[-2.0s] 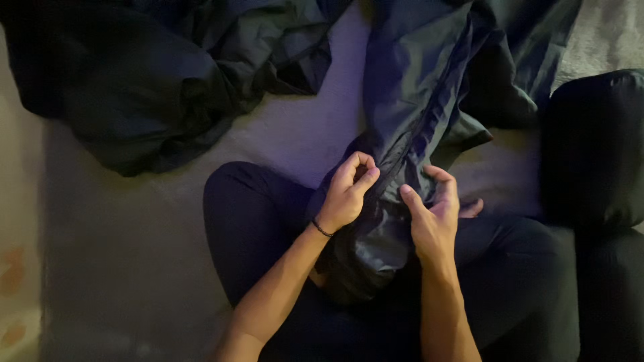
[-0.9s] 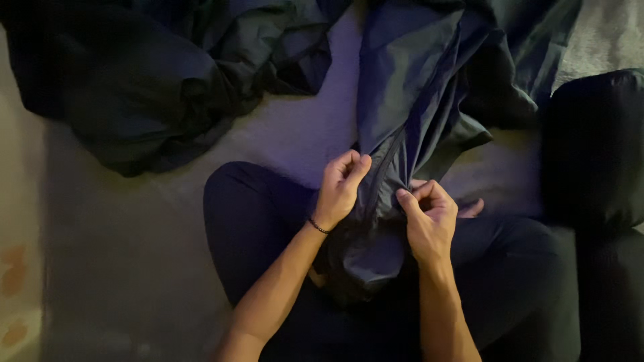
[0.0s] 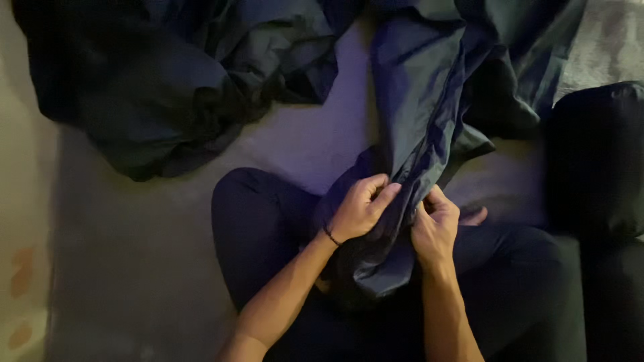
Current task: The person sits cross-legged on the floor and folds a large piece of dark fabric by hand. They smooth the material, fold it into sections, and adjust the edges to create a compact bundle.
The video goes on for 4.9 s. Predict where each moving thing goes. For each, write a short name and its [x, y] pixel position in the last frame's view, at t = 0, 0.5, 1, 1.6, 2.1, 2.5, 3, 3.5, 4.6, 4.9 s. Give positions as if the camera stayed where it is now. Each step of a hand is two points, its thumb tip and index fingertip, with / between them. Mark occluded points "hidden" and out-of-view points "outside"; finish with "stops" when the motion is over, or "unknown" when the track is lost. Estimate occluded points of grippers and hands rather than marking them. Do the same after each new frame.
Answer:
left hand: [398, 189]/[384, 207] [380, 183]/[361, 194] [382, 206]/[386, 183] [372, 174]/[369, 192] [370, 197]/[384, 181] [373, 189]/[382, 175] [369, 172]/[371, 172] [381, 238]/[372, 211] [392, 223]/[372, 205] [404, 218]/[376, 224]
right hand: [406, 191]/[404, 203] [443, 190]/[459, 187] [420, 206]/[423, 204] [427, 206]/[428, 198] [418, 194]/[416, 203] [419, 193]/[421, 196] [398, 203]/[408, 197] [405, 201]/[412, 205] [439, 191]/[437, 196] [429, 192]/[431, 193]

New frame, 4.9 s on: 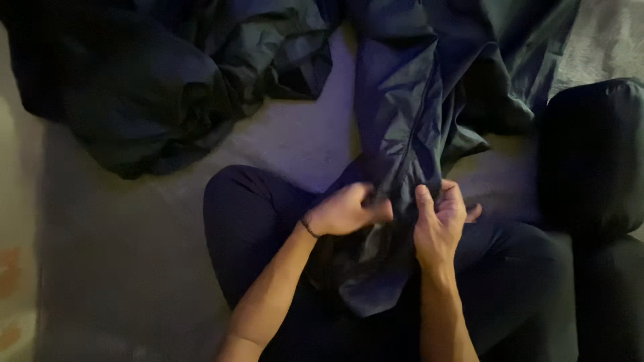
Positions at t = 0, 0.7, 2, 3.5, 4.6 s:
left hand: [400, 215]/[372, 222] [377, 176]/[369, 169] [366, 163]/[363, 178] [364, 163]/[354, 165] [372, 164]/[359, 164]
right hand: [425, 189]/[427, 190] [406, 183]/[410, 186] [404, 193]/[418, 194] [369, 204]/[381, 218] [411, 191]/[426, 198]

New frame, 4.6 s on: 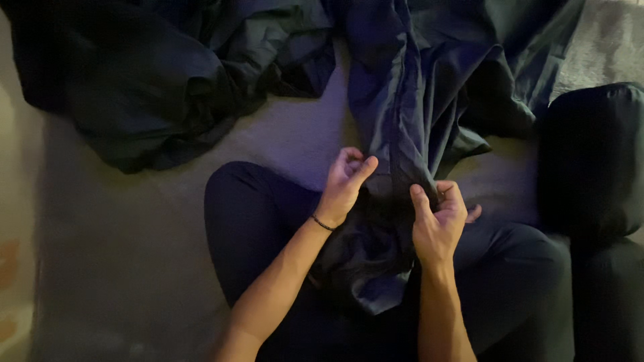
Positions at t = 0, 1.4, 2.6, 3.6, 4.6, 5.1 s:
left hand: [375, 164]/[362, 164] [374, 171]/[375, 186] [378, 174]/[376, 187] [390, 179]/[389, 180] [379, 171]/[384, 171] [365, 163]/[374, 167]
right hand: [413, 192]/[428, 199] [430, 186]/[432, 193] [424, 186]/[425, 179] [413, 191]/[423, 198] [390, 172]/[405, 184] [420, 162]/[430, 184]

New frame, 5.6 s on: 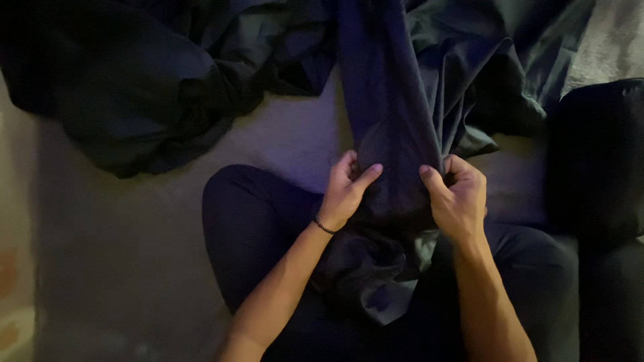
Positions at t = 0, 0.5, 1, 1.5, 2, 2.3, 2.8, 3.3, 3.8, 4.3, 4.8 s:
left hand: [378, 173]/[373, 169] [368, 162]/[369, 165] [379, 171]/[370, 163] [379, 170]/[376, 167] [361, 175]/[370, 159] [356, 183]/[369, 165] [356, 158]/[359, 160] [366, 160]/[362, 149] [382, 177]/[379, 167] [376, 178]/[377, 169] [374, 172]/[378, 175]
right hand: [426, 172]/[437, 191] [426, 192]/[420, 175] [441, 187]/[434, 172] [452, 182]/[443, 165] [427, 186]/[420, 167] [412, 173]/[418, 178] [417, 172]/[438, 177] [437, 164]/[432, 168] [438, 175]/[456, 171] [436, 193]/[437, 171] [446, 158]/[443, 154]

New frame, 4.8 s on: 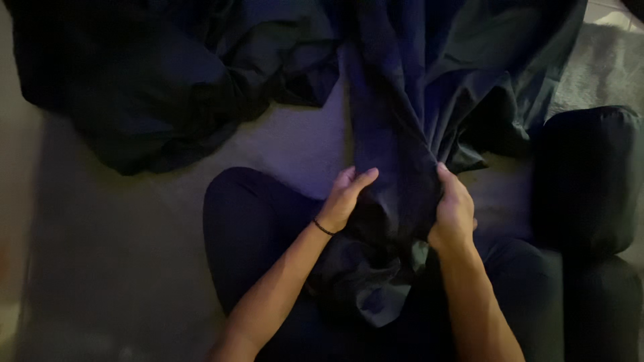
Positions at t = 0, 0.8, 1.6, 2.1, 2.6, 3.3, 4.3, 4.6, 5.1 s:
left hand: [374, 179]/[378, 182] [366, 187]/[374, 162] [387, 191]/[387, 207] [374, 168]/[365, 168] [367, 163]/[372, 170] [390, 182]/[385, 178] [375, 187]/[367, 170] [391, 201]/[387, 176] [400, 217]/[401, 189]
right hand: [442, 167]/[439, 165] [419, 181]/[418, 194] [441, 168]/[432, 179] [394, 193]/[407, 197] [434, 174]/[430, 190] [406, 190]/[406, 202] [410, 203]/[419, 181] [413, 188]/[423, 165] [415, 176]/[416, 185]

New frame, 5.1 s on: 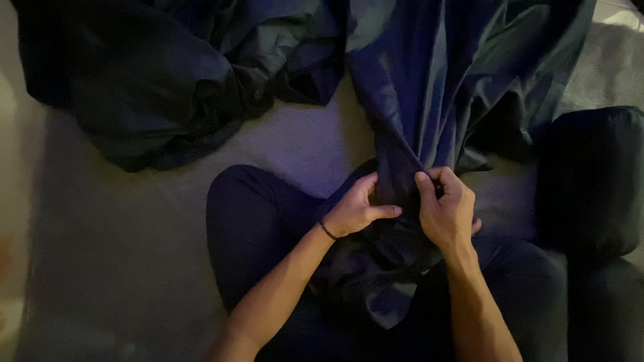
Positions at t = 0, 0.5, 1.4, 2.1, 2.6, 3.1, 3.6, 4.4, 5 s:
left hand: [405, 217]/[406, 189] [391, 182]/[389, 183] [370, 165]/[374, 165] [404, 204]/[391, 192] [401, 198]/[396, 166] [389, 178]/[388, 169] [400, 211]/[400, 201] [374, 169]/[378, 173] [365, 160]/[368, 163]
right hand: [421, 177]/[422, 186] [427, 174]/[422, 187] [426, 178]/[422, 194] [418, 180]/[427, 187] [427, 181]/[427, 189] [393, 204]/[408, 200] [398, 190]/[421, 200] [413, 178]/[428, 196] [385, 185]/[392, 193]

